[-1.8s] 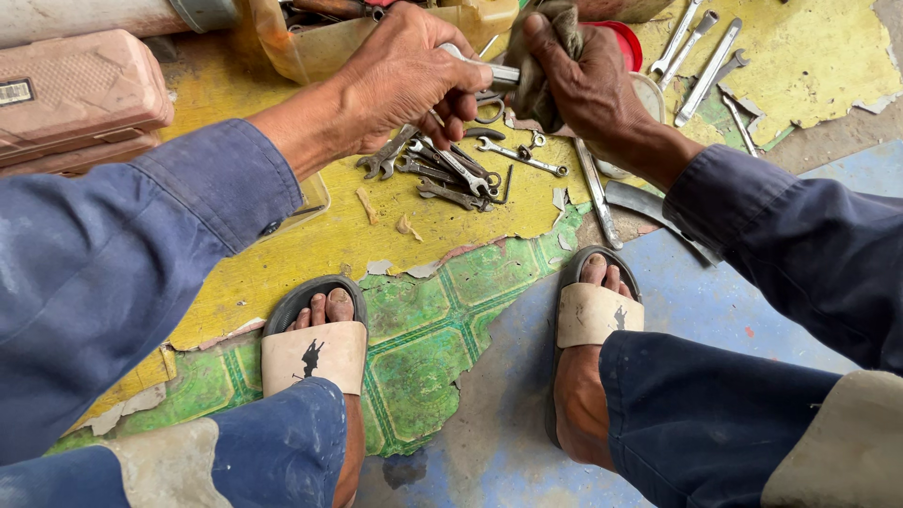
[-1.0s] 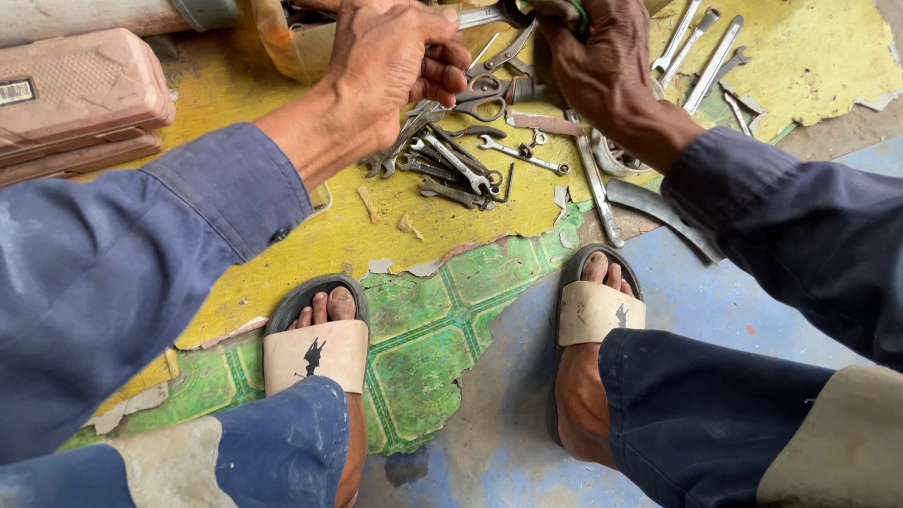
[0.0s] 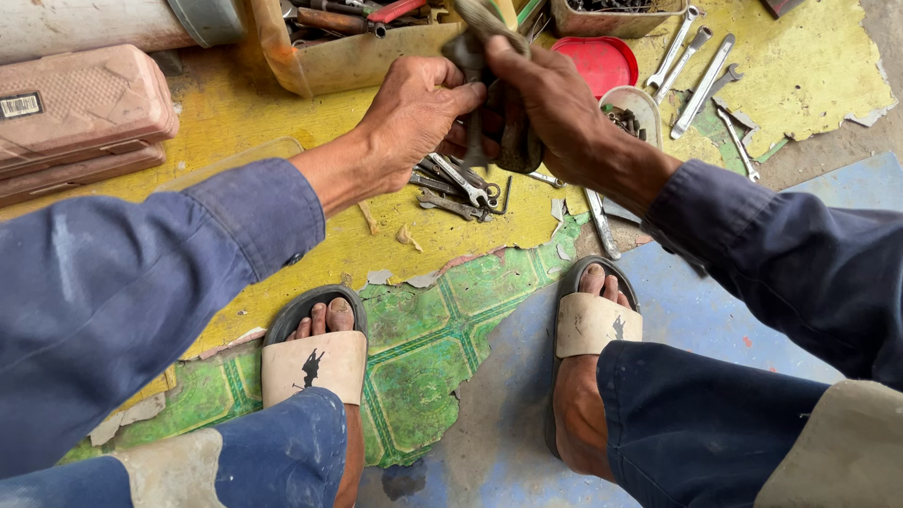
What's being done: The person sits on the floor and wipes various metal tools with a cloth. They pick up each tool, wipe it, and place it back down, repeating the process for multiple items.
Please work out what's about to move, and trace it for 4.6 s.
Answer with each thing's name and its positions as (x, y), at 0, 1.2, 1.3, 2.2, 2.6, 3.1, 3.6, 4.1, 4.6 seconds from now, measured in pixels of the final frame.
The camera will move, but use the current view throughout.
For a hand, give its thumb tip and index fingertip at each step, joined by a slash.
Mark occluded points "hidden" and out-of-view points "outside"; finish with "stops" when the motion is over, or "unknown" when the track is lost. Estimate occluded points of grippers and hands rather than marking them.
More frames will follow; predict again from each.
dirty olive-green cloth: (504, 87) (494, 118) (484, 147) (492, 168) (468, 169) (566, 38) outside (578, 13) (591, 8)
dark double open-ended wrench: (471, 102) (443, 110) (439, 133) (257, 184) hidden hidden hidden (232, 207) (232, 207)
shiny combination wrench: hidden hidden hidden hidden hidden (484, 100) outside (555, 49) (566, 50)
left hand: (482, 84)/(485, 99) (465, 100)/(446, 106) (459, 127)/(437, 130) (258, 195)/(260, 183) (291, 191)/(289, 180) (453, 114)/(438, 136) outside (544, 28)/(545, 83) (547, 75)/(545, 98)
right hand: (502, 46)/(475, 68) (478, 58)/(462, 86) (473, 98)/(467, 123) (464, 181)/(483, 177) (474, 198)/(495, 189) (535, 39)/(526, 36) outside outside outside/(598, 2)

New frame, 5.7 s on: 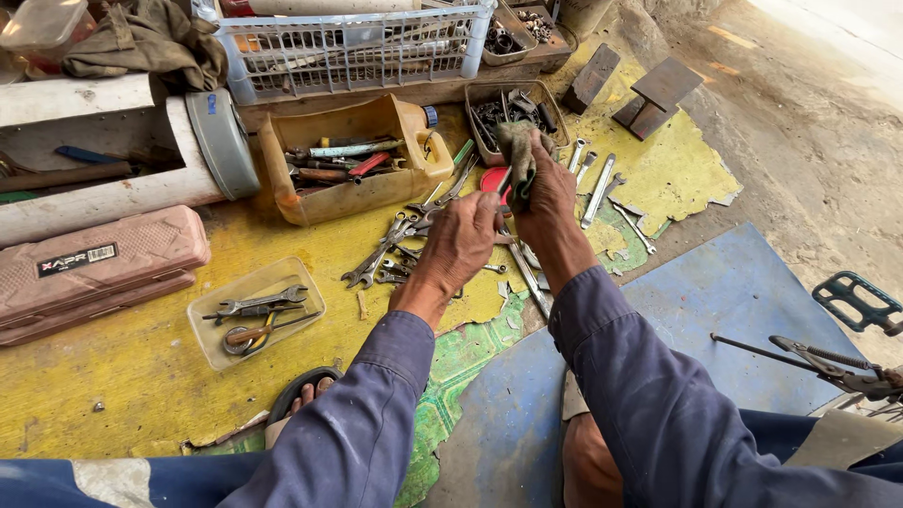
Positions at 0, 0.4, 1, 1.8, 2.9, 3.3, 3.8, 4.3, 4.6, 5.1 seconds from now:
dirty olive-green cloth: (519, 155) (501, 164) (521, 173) (471, 172) (535, 138) (469, 140) (446, 178) (437, 187) (446, 166) (471, 153)
shiny combination wrench: (504, 183) (498, 188) (513, 213) (477, 149) (522, 162) (486, 109) (416, 142) (383, 138) (385, 131) (402, 141)
left hand: (490, 191)/(495, 224) (482, 195)/(482, 226) (513, 219)/(505, 242) (459, 174)/(469, 211) (516, 162)/(521, 191) (466, 146)/(475, 173) (425, 138)/(432, 159) (380, 124)/(392, 136) (369, 118)/(379, 130) (397, 133)/(400, 137)
right hand: (535, 132)/(519, 144) (513, 143)/(502, 150) (543, 140)/(526, 158) (480, 153)/(463, 164) (544, 107)/(523, 111) (488, 108)/(464, 123) (438, 160)/(428, 189) (435, 155)/(424, 166) (454, 143)/(440, 142) (495, 133)/(470, 132)

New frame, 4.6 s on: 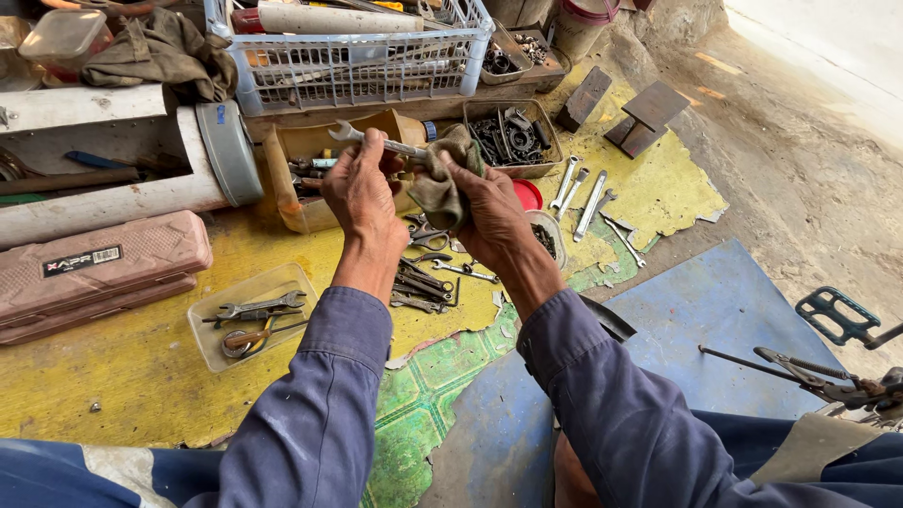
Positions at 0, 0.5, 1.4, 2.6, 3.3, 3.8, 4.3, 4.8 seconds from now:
dirty olive-green cloth: (444, 178) (468, 166) (477, 170) (453, 197) (430, 223) (420, 228) (428, 228) (404, 268)
shiny combination wrench: (388, 144) (403, 153) (419, 161) (424, 156) (368, 177) (379, 191) (400, 191) (367, 252)
left hand: (373, 131)/(382, 142) (399, 146)/(401, 149) (410, 149)/(416, 153) (427, 161)/(440, 166) (375, 162)/(385, 178) (381, 170)/(380, 189) (411, 189)/(407, 209) (361, 235)/(361, 253)
right hand: (452, 156)/(439, 155) (491, 147)/(468, 147) (487, 151)/(471, 151) (449, 178)/(438, 182) (426, 209)/(423, 208) (417, 214)/(406, 225) (416, 219)/(409, 222) (391, 262)/(394, 268)

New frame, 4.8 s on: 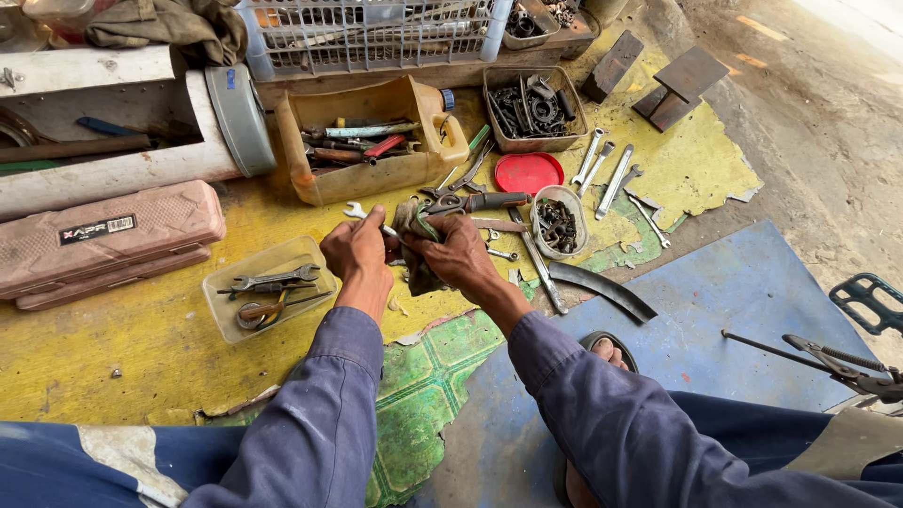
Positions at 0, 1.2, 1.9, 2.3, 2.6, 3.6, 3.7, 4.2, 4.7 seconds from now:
dirty olive-green cloth: (419, 243) (470, 232) (485, 233) (493, 238) (496, 239) (491, 254) (491, 255) (490, 259) (494, 210)
shiny combination wrench: (381, 226) (288, 274) (279, 278) stops
small open-ended wrench: (437, 278) (437, 278) (437, 278) (437, 278) (437, 278) (435, 280) (435, 280) (438, 279) (477, 180)
left hand: (375, 207)/(374, 226) (240, 311)/(276, 304) (403, 250)/(400, 257) (420, 276)/(426, 266) (416, 295)/(434, 270) (407, 309)/(406, 289) (408, 309)/(407, 288) (422, 308)/(422, 300) (471, 189)/(470, 189)
right hand: (405, 236)/(408, 242) (469, 213)/(464, 220) (485, 214)/(480, 217) (492, 218)/(488, 223) (495, 219)/(491, 226) (489, 236)/(485, 235) (490, 237)/(485, 236) (493, 239)/(490, 251) (485, 178)/(475, 182)

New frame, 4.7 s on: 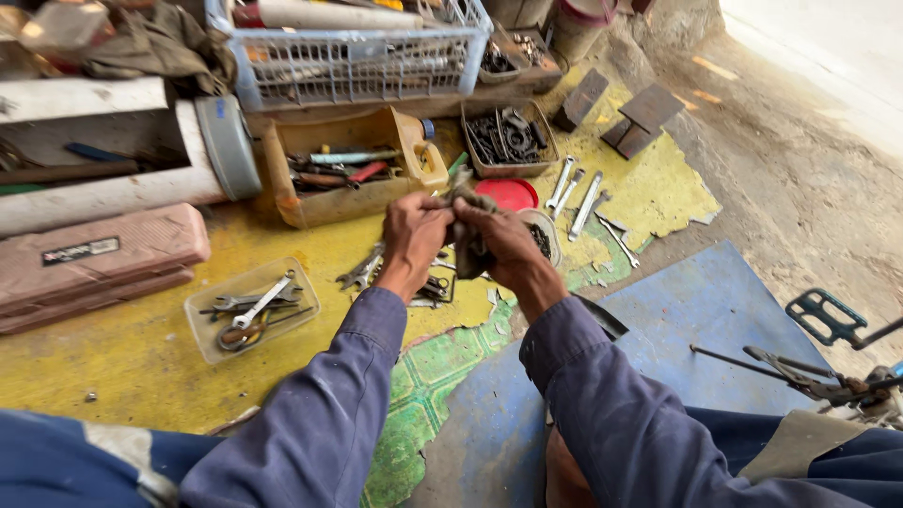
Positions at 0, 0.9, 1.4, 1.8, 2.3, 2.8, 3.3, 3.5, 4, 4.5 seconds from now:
dirty olive-green cloth: (471, 231) (507, 189) (532, 171) (497, 185) (499, 172) (496, 184) (475, 171) (475, 169) (487, 170) (491, 175)
small open-ended wrench: (451, 202) (490, 184) (491, 171) (463, 144) (465, 160) (496, 185) (473, 145) (473, 144) (479, 165) (477, 163)
left hand: (450, 212)/(449, 212) (482, 191)/(478, 194) (478, 192)/(477, 193) (461, 171)/(458, 173) (469, 170)/(465, 174) (494, 196)/(491, 197) (469, 169)/(463, 172) (472, 170)/(466, 171) (482, 177)/(477, 179) (491, 193)/(483, 190)
right hand: (462, 202)/(453, 206) (505, 150)/(497, 160) (550, 129)/(530, 141) (519, 142)/(489, 156) (530, 135)/(496, 134) (510, 134)/(507, 154) (477, 132)/(459, 145) (474, 135)/(457, 151) (489, 135)/(475, 140) (510, 135)/(506, 149)

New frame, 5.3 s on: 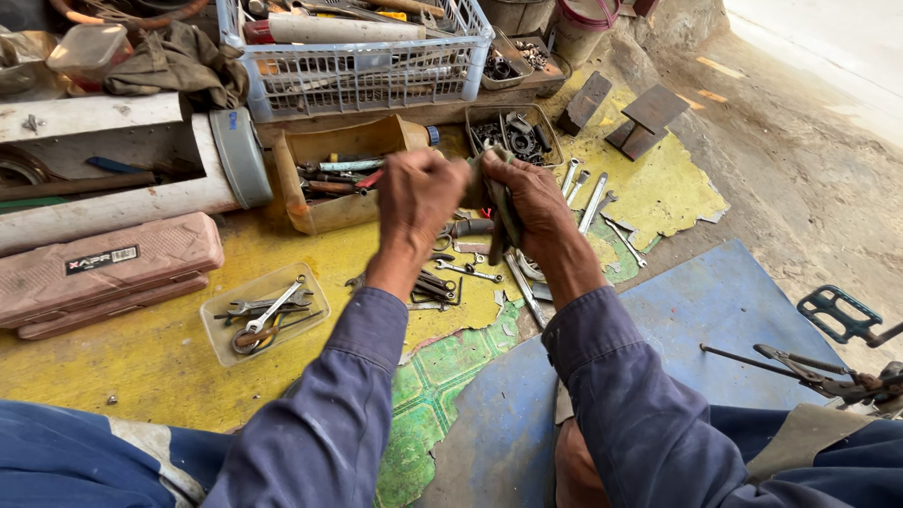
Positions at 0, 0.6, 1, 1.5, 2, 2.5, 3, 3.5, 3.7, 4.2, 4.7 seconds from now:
dirty olive-green cloth: (494, 200) (458, 220) (441, 208) (439, 205) (453, 201) (455, 190) (459, 194) (462, 198) (462, 202) (451, 221) (434, 237)
small open-ended wrench: (477, 162) (434, 171) (409, 153) (404, 154) (423, 149) (425, 128) (442, 131) (442, 138) (438, 139) (425, 165) (402, 190)
left hand: (460, 171)/(455, 190) (418, 150)/(422, 164) (382, 121)/(389, 145) (370, 115)/(377, 140) (417, 127)/(422, 160) (416, 123)/(436, 127) (428, 122)/(461, 127) (433, 131)/(458, 133) (427, 135)/(451, 135) (429, 161)/(441, 162) (399, 180)/(413, 187)
right hand: (489, 152)/(487, 170) (447, 187)/(450, 203) (437, 179)/(434, 193) (443, 168)/(435, 179) (443, 168)/(437, 177) (476, 145)/(453, 155) (457, 147)/(449, 170) (454, 152)/(442, 158) (451, 148)/(442, 172) (436, 176)/(430, 187) (415, 212)/(415, 227)

